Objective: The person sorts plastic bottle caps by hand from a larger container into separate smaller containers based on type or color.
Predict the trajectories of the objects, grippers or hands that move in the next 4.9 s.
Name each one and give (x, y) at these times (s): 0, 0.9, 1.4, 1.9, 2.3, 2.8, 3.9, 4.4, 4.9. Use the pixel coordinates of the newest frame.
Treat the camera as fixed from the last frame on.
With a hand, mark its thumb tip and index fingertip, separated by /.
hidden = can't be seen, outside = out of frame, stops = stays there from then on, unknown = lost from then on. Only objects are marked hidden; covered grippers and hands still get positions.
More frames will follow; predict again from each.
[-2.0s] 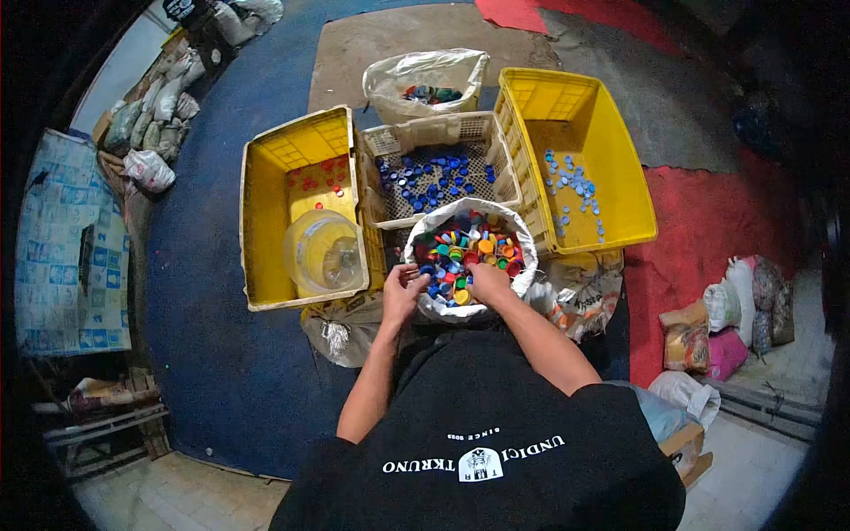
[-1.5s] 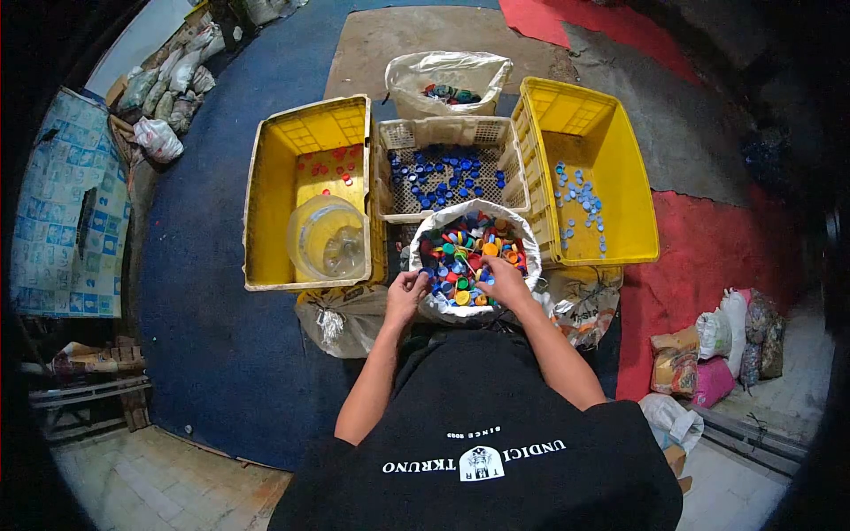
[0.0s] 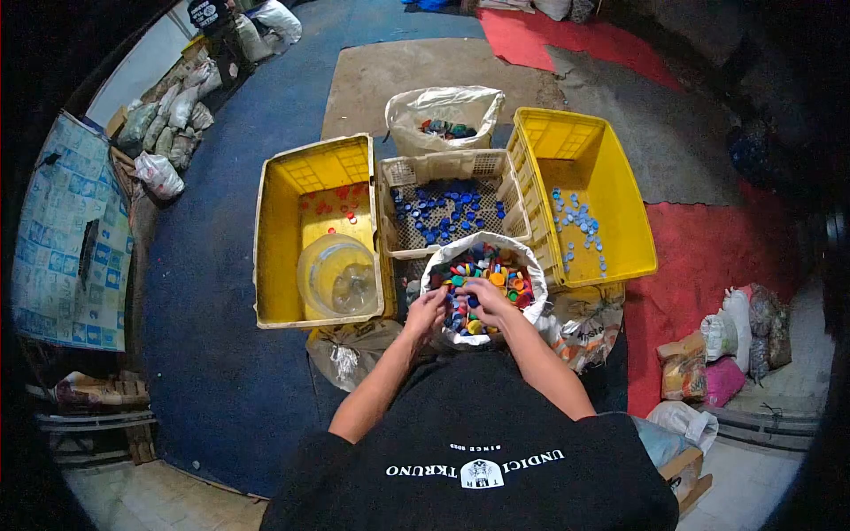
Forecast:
left hand: (444, 289)/(448, 292) (424, 306)/(422, 302) (457, 308)/(455, 303) (474, 299)/(467, 295) (477, 297)/(468, 298) (483, 287)/(485, 291) (460, 278)/(460, 278) (448, 312)/(446, 307) (461, 309)/(458, 302)
right hand: (463, 286)/(463, 283) (461, 305)/(459, 299) (478, 292)/(481, 291) (531, 292)/(524, 297) (500, 312)/(504, 307) (522, 292)/(509, 298) (526, 290)/(523, 286) (508, 314)/(513, 283) (471, 325)/(477, 294)

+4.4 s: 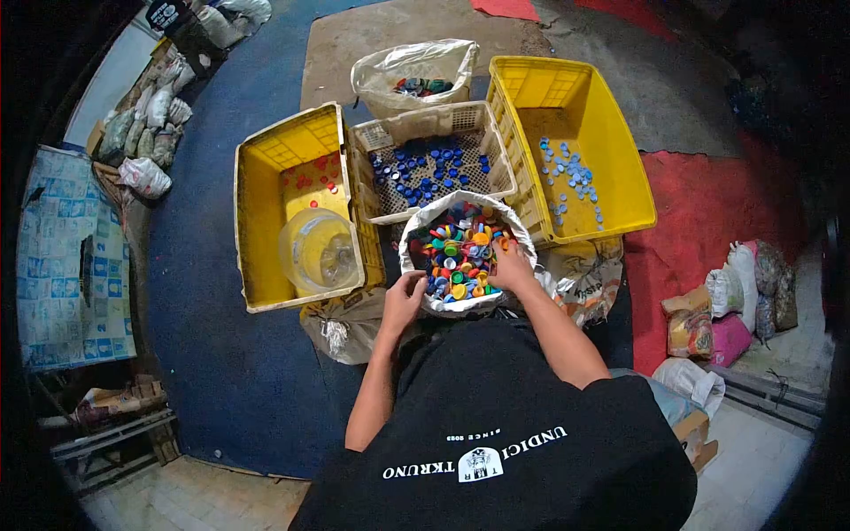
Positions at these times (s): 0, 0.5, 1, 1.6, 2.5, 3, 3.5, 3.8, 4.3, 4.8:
red bottle caps: hidden hidden hidden (516, 251) (344, 216) hidden hidden hidden hidden hidden
red bottle caps: hidden hidden hidden hidden hidden hidden hidden hidden (503, 244) (521, 255)
left hand: (424, 280)/(423, 275) (437, 276)/(435, 269) (447, 280)/(444, 274) (486, 265)/(481, 259) (330, 221)/(343, 223) (363, 256)/(367, 252) (444, 264)/(440, 259) (455, 275)/(451, 271) (470, 266)/(475, 261) (476, 269)/(470, 266)
right hand: (493, 276)/(496, 242) (453, 291)/(458, 257) (506, 243)/(505, 240) (516, 253)/(517, 247) (348, 205)/(345, 203) (454, 217)/(452, 214) (494, 268)/(497, 261) (496, 268)/(496, 262) (505, 247)/(506, 237) (526, 245)/(517, 240)

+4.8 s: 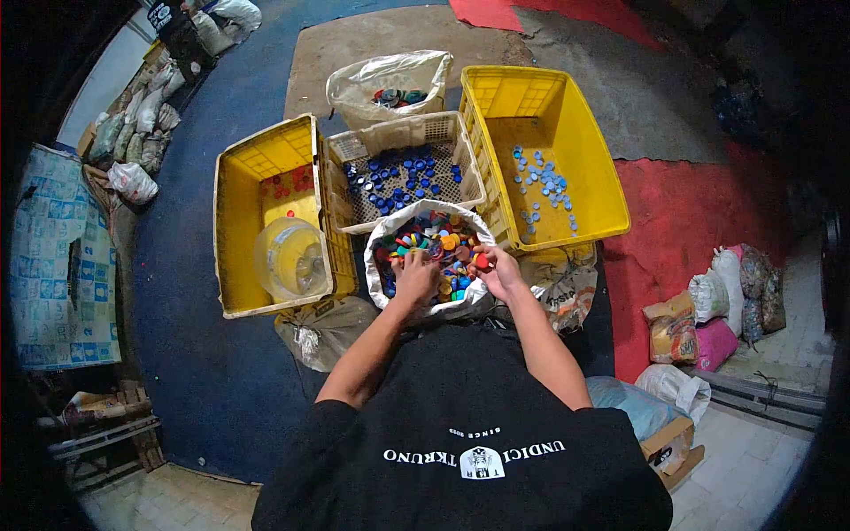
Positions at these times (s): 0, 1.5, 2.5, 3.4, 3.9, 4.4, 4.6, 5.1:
red bottle caps: (482, 262) (435, 267) (433, 264) (343, 255) hidden hidden hidden hidden
left hand: (439, 277)/(434, 274) (430, 273)/(422, 268) (412, 272)/(412, 264) (315, 238)/(345, 240) (296, 257)/(306, 252) (390, 273)/(395, 263) (385, 281)/(391, 274) (390, 285)/(387, 276)
right hand: (487, 252)/(478, 248) (432, 266)/(431, 272) (431, 269)/(430, 266) (344, 224)/(328, 243) (383, 204)/(389, 207) (425, 277)/(427, 268) (400, 291)/(400, 276) (431, 272)/(428, 252)

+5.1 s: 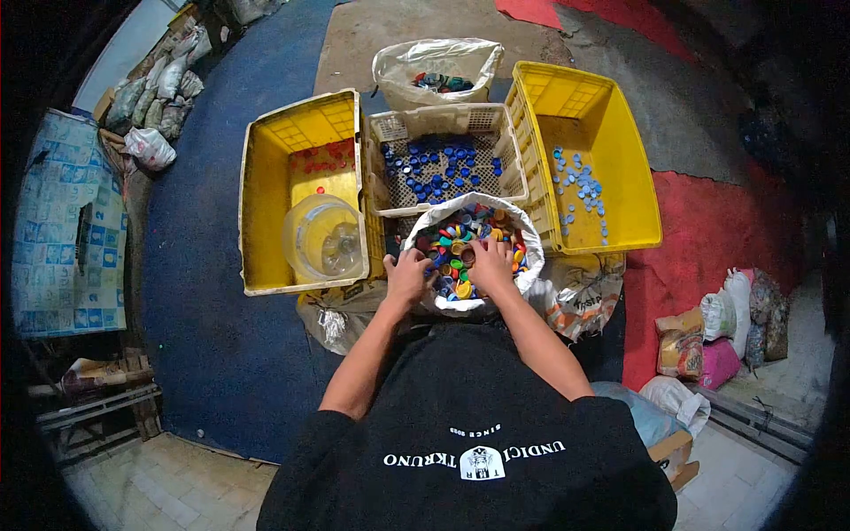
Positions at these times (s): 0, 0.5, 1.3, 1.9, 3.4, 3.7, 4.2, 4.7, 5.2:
dark blue bottle caps: hidden hidden (480, 261) (400, 286) (447, 278) (439, 198) hidden hidden hidden
left hand: (434, 276)/(432, 267) (417, 284)/(409, 277) (449, 256)/(464, 261) (387, 264)/(403, 264) (430, 258)/(448, 258) (413, 177)/(439, 185) (400, 265)/(406, 260) (416, 310)/(430, 286) (442, 291)/(429, 288)
right hand: (476, 266)/(475, 246) (433, 274)/(436, 252) (475, 272)/(482, 253) (456, 273)/(455, 259) (456, 274)/(458, 270) (453, 197)/(454, 187) (478, 259)/(478, 257) (433, 284)/(427, 267) (470, 274)/(468, 267)

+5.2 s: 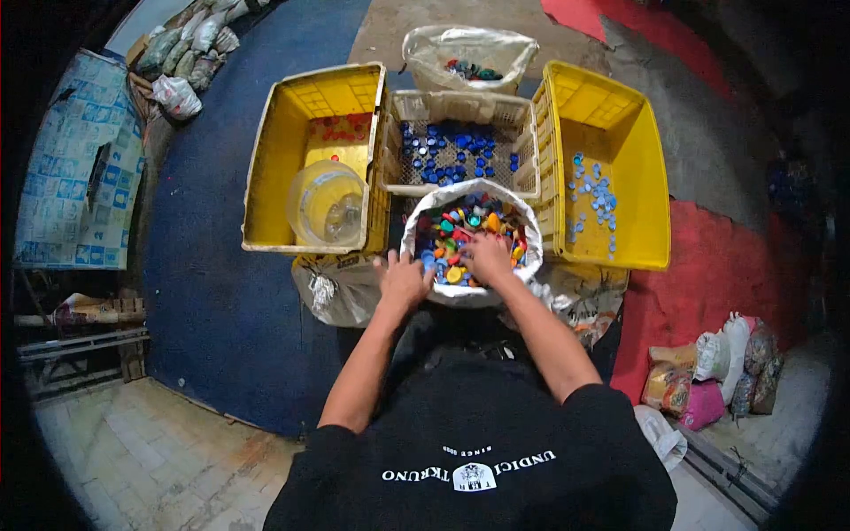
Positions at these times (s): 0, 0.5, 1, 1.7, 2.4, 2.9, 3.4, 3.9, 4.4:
light blue bottle caps: hidden hidden (424, 262) (410, 248) (438, 251) (532, 271) hidden hidden hidden
left hand: (432, 273)/(421, 268) (431, 272)/(426, 264) (423, 273)/(415, 255) (405, 247)/(410, 239) (428, 244)/(442, 251) (525, 244)/(520, 260) (474, 222)/(471, 216) (419, 260)/(423, 251) (432, 262)/(429, 252)
right hand: (464, 261)/(464, 254) (457, 256)/(457, 246) (438, 268)/(441, 255) (428, 265)/(431, 254) (476, 251)/(464, 250) (542, 259)/(534, 257) (535, 254)/(536, 249) (466, 287)/(466, 273) (461, 292)/(466, 274)

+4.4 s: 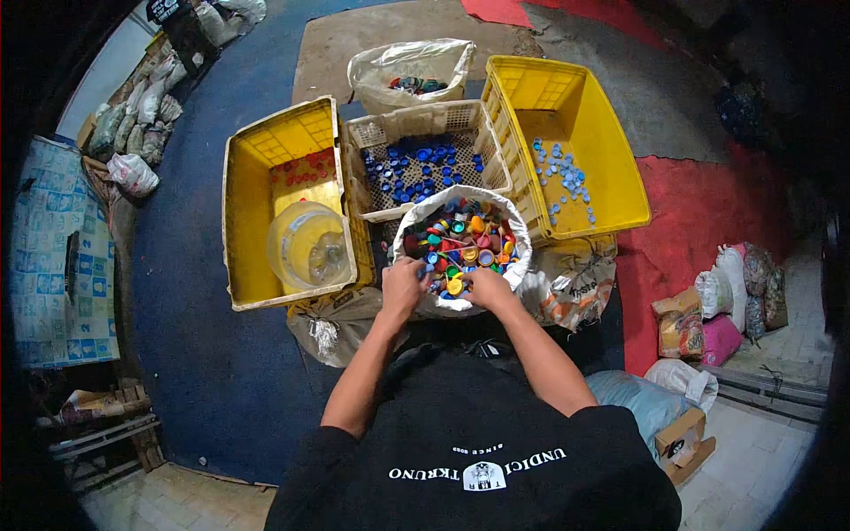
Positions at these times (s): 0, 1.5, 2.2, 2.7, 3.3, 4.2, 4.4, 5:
light blue bottle caps: hidden (494, 266) (521, 255) (541, 247) hidden hidden hidden hidden
left hand: (430, 276)/(424, 267) (452, 288)/(454, 282) (467, 266)/(464, 256) (515, 232)/(516, 237) (516, 202)/(518, 206) (422, 279)/(418, 274) (423, 271)/(421, 266) (455, 287)/(452, 273)
right hand: (466, 298)/(465, 280) (480, 267)/(481, 262) (472, 261)/(466, 270) (552, 230)/(544, 237) (588, 209)/(578, 213) (462, 258)/(468, 236) (440, 285)/(441, 263) (489, 264)/(488, 253)

